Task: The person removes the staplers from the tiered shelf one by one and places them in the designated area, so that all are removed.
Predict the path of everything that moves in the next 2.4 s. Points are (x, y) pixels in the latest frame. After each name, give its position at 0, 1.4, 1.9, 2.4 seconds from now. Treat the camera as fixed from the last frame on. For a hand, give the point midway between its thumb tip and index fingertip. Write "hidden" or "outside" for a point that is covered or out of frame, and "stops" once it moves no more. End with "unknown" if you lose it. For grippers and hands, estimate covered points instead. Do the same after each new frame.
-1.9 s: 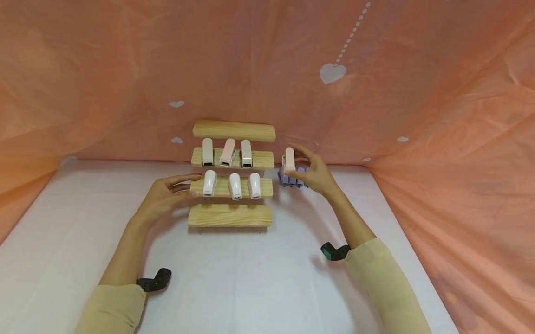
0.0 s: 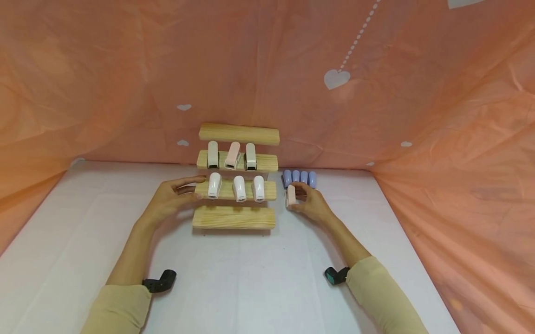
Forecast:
right hand: (286, 195) (281, 168) (266, 160) (250, 156)

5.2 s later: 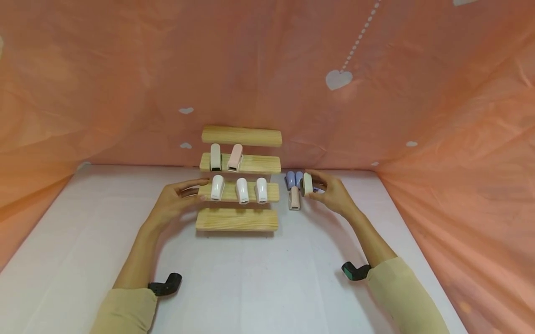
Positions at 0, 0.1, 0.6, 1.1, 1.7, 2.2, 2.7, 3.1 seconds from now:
pale green mini stapler: (308, 185) (308, 186) (305, 195) (303, 197) stops
right hand: (303, 184) (303, 186) (301, 194) (298, 196) (300, 191) (293, 176) (281, 165) (267, 159)

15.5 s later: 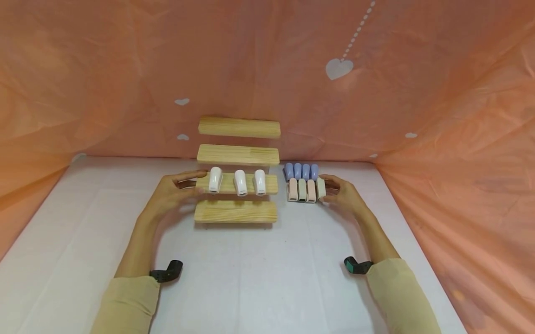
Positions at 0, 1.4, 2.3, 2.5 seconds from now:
right hand: (317, 187) (301, 180) (265, 183) (260, 183)

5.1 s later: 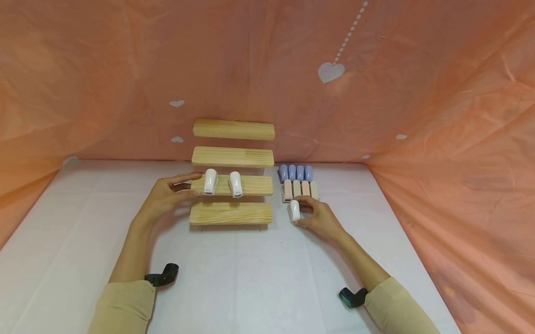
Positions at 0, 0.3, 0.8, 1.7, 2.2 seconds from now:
right hand: (291, 211) (291, 211) (294, 205) (262, 186) (243, 184)

